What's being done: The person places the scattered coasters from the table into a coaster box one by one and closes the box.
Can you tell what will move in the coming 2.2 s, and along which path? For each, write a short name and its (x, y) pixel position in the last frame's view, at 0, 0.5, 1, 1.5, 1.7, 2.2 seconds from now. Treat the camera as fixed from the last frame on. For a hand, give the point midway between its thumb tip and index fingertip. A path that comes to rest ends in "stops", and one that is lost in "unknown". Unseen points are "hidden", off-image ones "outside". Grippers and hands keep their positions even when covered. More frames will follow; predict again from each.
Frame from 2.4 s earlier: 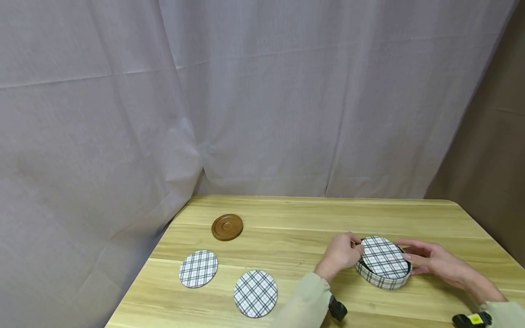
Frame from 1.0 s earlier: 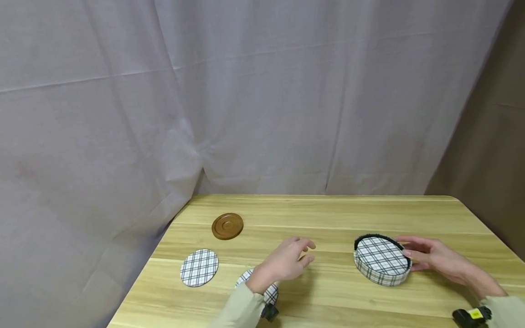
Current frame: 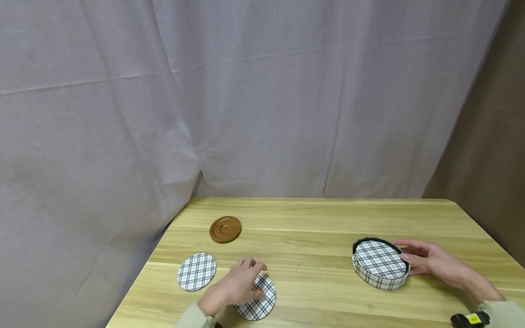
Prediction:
white plaid round coaster: (254, 297) (253, 297) (252, 295) (263, 289) (269, 286) (286, 273)
left hand: (275, 282) (272, 285) (271, 281) (273, 266) (276, 264) (288, 254)

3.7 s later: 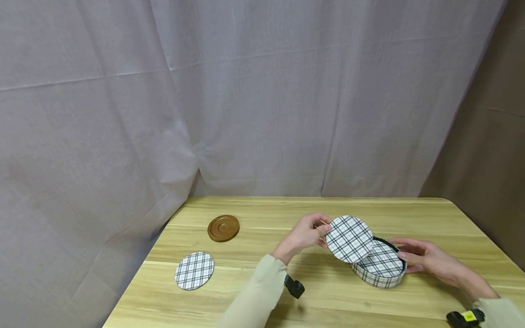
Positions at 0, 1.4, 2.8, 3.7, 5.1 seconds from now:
white plaid round coaster: (349, 239) (376, 251) (378, 256) stops
left hand: (341, 227) (366, 239) (337, 242) (275, 233) (208, 253)

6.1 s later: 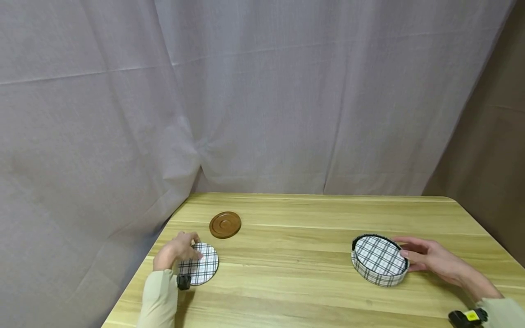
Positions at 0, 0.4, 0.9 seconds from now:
white plaid round coaster: (199, 263) (208, 262) (230, 256)
left hand: (210, 250) (216, 244) (235, 240)

